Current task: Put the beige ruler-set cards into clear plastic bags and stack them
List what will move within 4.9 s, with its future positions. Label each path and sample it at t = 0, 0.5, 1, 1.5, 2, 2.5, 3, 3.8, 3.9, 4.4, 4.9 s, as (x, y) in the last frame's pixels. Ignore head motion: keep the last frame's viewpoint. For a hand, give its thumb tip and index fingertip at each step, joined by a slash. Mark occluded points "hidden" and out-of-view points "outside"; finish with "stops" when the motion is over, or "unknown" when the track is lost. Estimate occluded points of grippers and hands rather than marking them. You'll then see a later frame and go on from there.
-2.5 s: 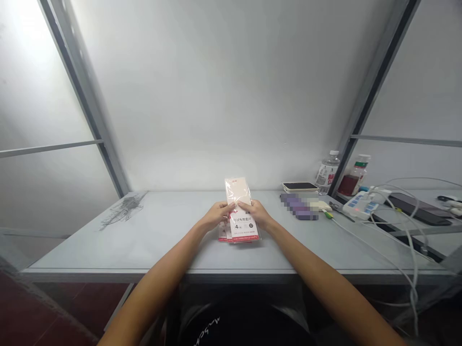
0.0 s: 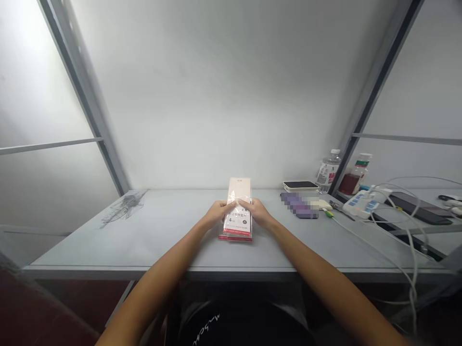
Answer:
beige ruler-set card: (239, 207) (239, 206) (238, 206) (240, 205) (240, 207) (239, 208) (238, 209) (235, 216) stops
clear plastic bag: (239, 207) (239, 206) (238, 206) (240, 205) (240, 207) (239, 208) (238, 209) (235, 216) stops
right hand: (239, 202)/(238, 207) (239, 202)/(238, 207) (239, 201)/(237, 206) (240, 200)/(238, 203) (239, 202)/(238, 205) (238, 204)/(237, 206) (238, 203)/(237, 207) (241, 209)/(242, 212) (240, 211)/(242, 211) (240, 216)/(237, 216) (237, 216)/(234, 218)

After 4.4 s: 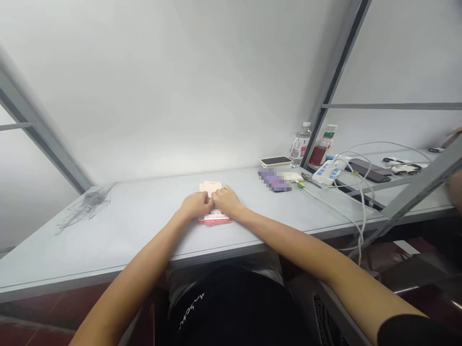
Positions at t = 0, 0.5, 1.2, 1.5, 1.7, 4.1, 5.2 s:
clear plastic bag: (212, 201) (212, 201) (215, 200) (215, 198) (216, 197) (217, 193) (211, 194)
left hand: (213, 203)/(206, 205) (210, 206)/(208, 202) (209, 201)/(208, 203) (208, 197)/(208, 199) (209, 195)/(208, 197) stops
right hand: (218, 199)/(216, 200) (216, 200)/(214, 202) (220, 189)/(222, 192) (219, 189)/(225, 193) (219, 187)/(226, 189) unknown

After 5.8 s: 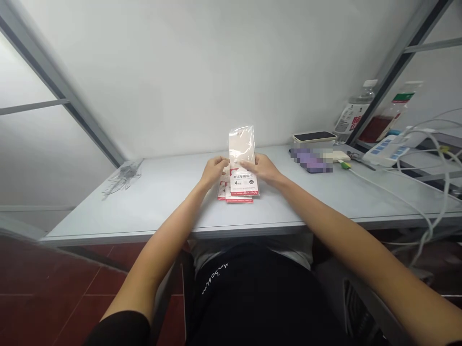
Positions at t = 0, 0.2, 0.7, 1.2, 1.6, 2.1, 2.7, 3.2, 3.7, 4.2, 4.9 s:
beige ruler-set card: (243, 164) (242, 163) (238, 162) (236, 160) (209, 168) (207, 176) (200, 175) stops
beige ruler-set card: (239, 197) (239, 197) (239, 197) (239, 197) (239, 197) (239, 197) (240, 174) (250, 168) (249, 172) (245, 173) (246, 165)
clear plastic bag: (243, 161) (243, 159) (249, 162) (248, 159) (261, 170) (271, 174) (275, 182) stops
clear plastic bag: (239, 197) (239, 197) (239, 197) (239, 197) (239, 197) (239, 197) (238, 175) (247, 169) (247, 173) (244, 173) (244, 163)
left hand: (230, 163)/(230, 164) (233, 162)/(231, 166) (229, 159)/(228, 167) (228, 161)/(225, 169) (202, 164)/(202, 168) (215, 172)/(207, 173) (230, 171)/(227, 177) (238, 170)/(236, 174) (238, 176)/(236, 179) (236, 177)/(235, 179) (229, 165)/(229, 161)
right hand: (240, 163)/(240, 162) (241, 160)/(242, 162) (244, 159)/(249, 167) (244, 161)/(252, 167) (263, 163)/(269, 167) (272, 169)/(281, 167) (245, 161)/(251, 164) (242, 171)/(244, 173) (245, 176)/(246, 178) (242, 177)/(241, 179) (241, 166)/(240, 168)

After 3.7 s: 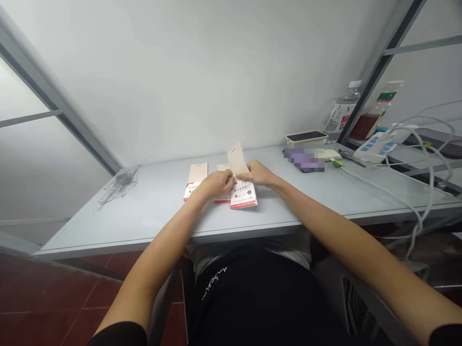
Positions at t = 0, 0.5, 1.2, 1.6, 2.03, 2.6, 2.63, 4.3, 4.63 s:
beige ruler-set card: (240, 176) (237, 176) (238, 169) (232, 163) (198, 167) (197, 178) stops
beige ruler-set card: (223, 194) (223, 194) (223, 194) (223, 194) (223, 194) (223, 194) (223, 194) (240, 171) (237, 173)
clear plastic bag: (240, 176) (237, 176) (238, 166) (241, 160) (261, 165) (270, 175) (271, 175) hidden hidden
clear plastic bag: (223, 194) (223, 194) (223, 194) (223, 194) (223, 194) (223, 194) (223, 194) (243, 171) (239, 173)
left hand: (233, 179)/(231, 182) (231, 180)/(230, 182) (224, 168)/(224, 165) (224, 160)/(221, 168) (190, 165)/(190, 171) (222, 176)/(212, 180) (223, 178)/(214, 182) (233, 174)/(233, 181) (233, 177)/(230, 184)
right hand: (240, 179)/(241, 181) (236, 180)/(235, 182) (234, 169)/(235, 171) (236, 164)/(240, 168) (258, 156)/(266, 149) unknown

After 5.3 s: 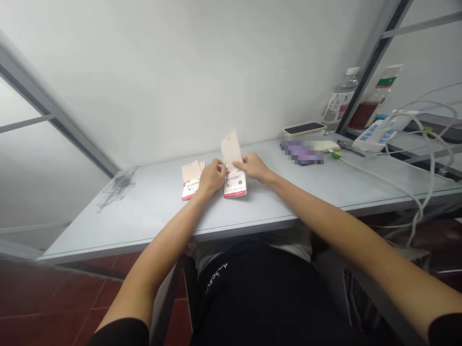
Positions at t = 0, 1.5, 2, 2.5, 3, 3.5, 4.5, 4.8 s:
beige ruler-set card: (233, 166) (199, 177) (198, 177) (201, 163) (220, 159) (218, 156) (209, 150) (205, 148)
clear plastic bag: (233, 166) (265, 168) (267, 169) (265, 164) (245, 153) (243, 153) (244, 160) (243, 160)
left hand: (224, 168)/(223, 168) (190, 168)/(183, 174) (203, 178)/(189, 179) (202, 164)/(200, 165) (221, 161)/(219, 163) (218, 158)/(217, 158) unknown

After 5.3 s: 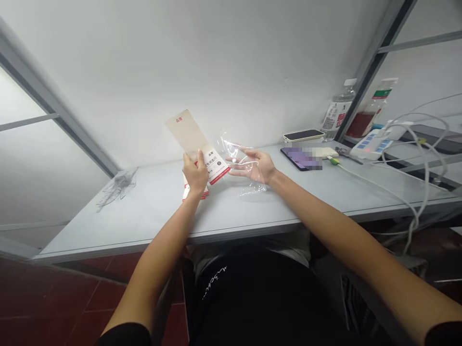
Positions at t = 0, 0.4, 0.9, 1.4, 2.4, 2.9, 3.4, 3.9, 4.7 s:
beige ruler-set card: (198, 148) (215, 159) (224, 162) (223, 162) (223, 177) (228, 180) (236, 171) (232, 167) (234, 164)
clear plastic bag: (241, 161) (242, 158) (245, 156) (247, 157) (244, 168) (237, 175) (248, 171) (239, 165) (236, 161)
left hand: (201, 152)/(199, 153) (215, 158)/(214, 158) (224, 163)/(224, 162) (222, 164)/(223, 164) (218, 159)/(223, 166) (219, 160)/(223, 159) (228, 167)/(227, 178) (224, 165)/(216, 178) (226, 163)/(221, 175)
right hand: (247, 153)/(238, 149) (247, 153)/(236, 146) (249, 151)/(239, 143) (250, 150)/(241, 140) (240, 158)/(234, 148) (236, 158)/(231, 160) (241, 153)/(239, 155) (234, 163)/(233, 163) (234, 160)/(234, 163)

